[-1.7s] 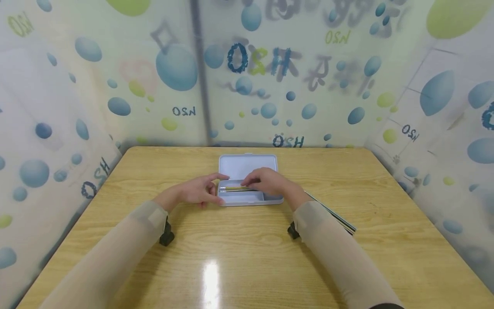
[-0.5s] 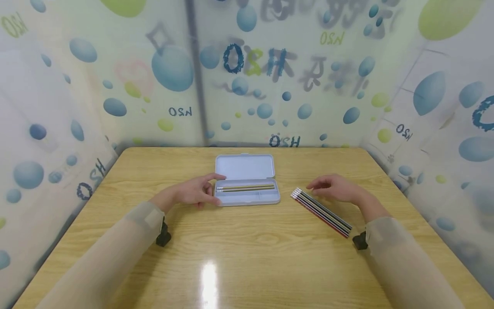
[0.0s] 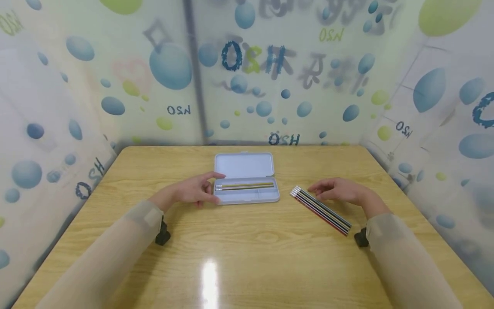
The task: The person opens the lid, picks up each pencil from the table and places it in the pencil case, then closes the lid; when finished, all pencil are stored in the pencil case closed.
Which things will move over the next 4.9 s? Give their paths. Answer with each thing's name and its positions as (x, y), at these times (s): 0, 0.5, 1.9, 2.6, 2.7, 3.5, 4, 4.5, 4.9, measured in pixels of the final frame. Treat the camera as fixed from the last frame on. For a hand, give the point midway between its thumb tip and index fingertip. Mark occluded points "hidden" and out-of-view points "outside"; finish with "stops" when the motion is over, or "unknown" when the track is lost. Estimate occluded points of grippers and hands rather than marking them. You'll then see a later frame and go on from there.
green striped pencil: (324, 205) (326, 206) (324, 200) (324, 199) (324, 198) (321, 189) (306, 177) (285, 175) (268, 177)
right hand: (308, 195) (309, 195) (308, 192) (310, 193) (309, 192) (308, 185) (295, 176) (274, 176) (257, 178)

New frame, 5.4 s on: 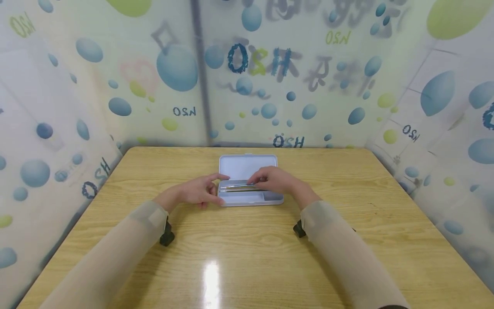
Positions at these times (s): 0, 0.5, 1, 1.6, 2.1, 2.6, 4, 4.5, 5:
black striped pencil: (329, 211) (329, 211) (329, 211) (329, 211) (329, 211) (329, 211) (330, 205) (329, 203) (329, 200)
right hand: (247, 185) (238, 187) (248, 183) (294, 186) (316, 200) (317, 201) (315, 199) (315, 198) (315, 195)

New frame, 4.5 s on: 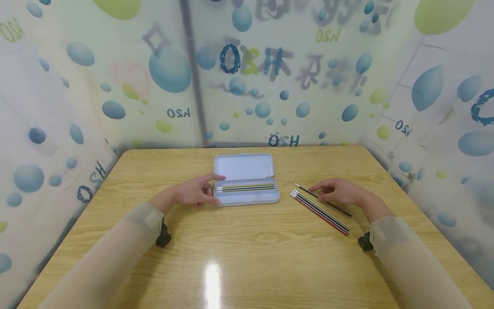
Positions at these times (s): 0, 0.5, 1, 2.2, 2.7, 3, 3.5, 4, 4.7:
black striped pencil: (323, 200) (323, 197) (322, 184) (271, 178) (250, 185) (245, 186) stops
right hand: (310, 196) (310, 192) (309, 180) (267, 179) (247, 185) (244, 186) (240, 187) (243, 185) (284, 189)

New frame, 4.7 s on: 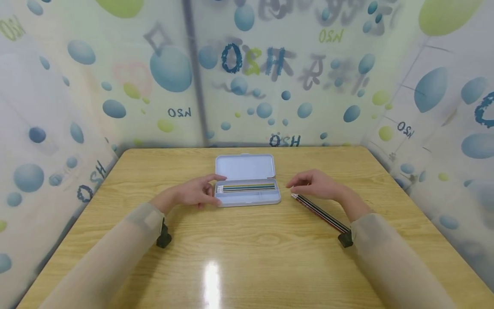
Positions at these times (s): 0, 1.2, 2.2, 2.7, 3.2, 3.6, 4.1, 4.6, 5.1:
yellow striped pencil: (323, 212) (323, 212) (322, 198) (320, 191) (304, 182) (287, 177) (261, 180) (248, 184) (246, 187)
right hand: (285, 190) (313, 204) (312, 196) (311, 190) (297, 181) (279, 177) (257, 181) (244, 185) (239, 187)

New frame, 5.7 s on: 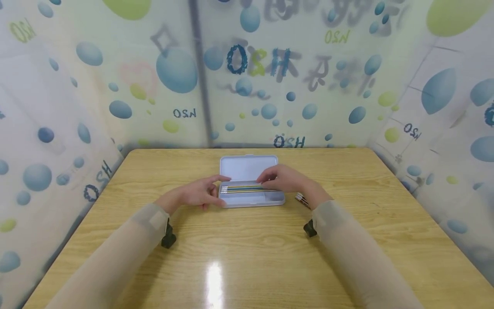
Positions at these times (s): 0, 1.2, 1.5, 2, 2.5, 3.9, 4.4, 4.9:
dark blue striped pencil: (326, 213) (326, 213) (326, 213) (326, 213) (331, 211) (331, 202) (323, 186) (302, 183)
right hand: (256, 185) (315, 206) (315, 205) (316, 205) (316, 204) (317, 198) (313, 185) (292, 182)

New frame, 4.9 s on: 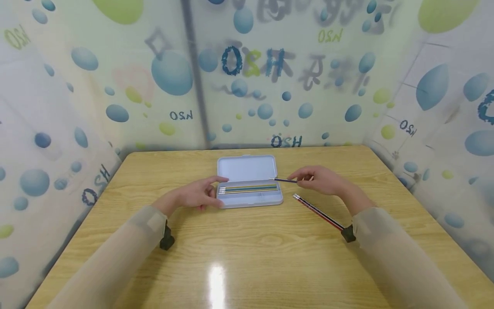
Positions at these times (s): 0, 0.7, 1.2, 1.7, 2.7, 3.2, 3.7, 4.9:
dark blue striped pencil: (298, 182) (262, 183) (248, 186) stops
black striped pencil: (321, 213) (321, 213) (321, 213) (321, 213) (321, 213) (321, 213) (321, 213) (325, 201)
right hand: (289, 181) (257, 185) (242, 188) (239, 188) (303, 197) (312, 205) (311, 206) (312, 198)

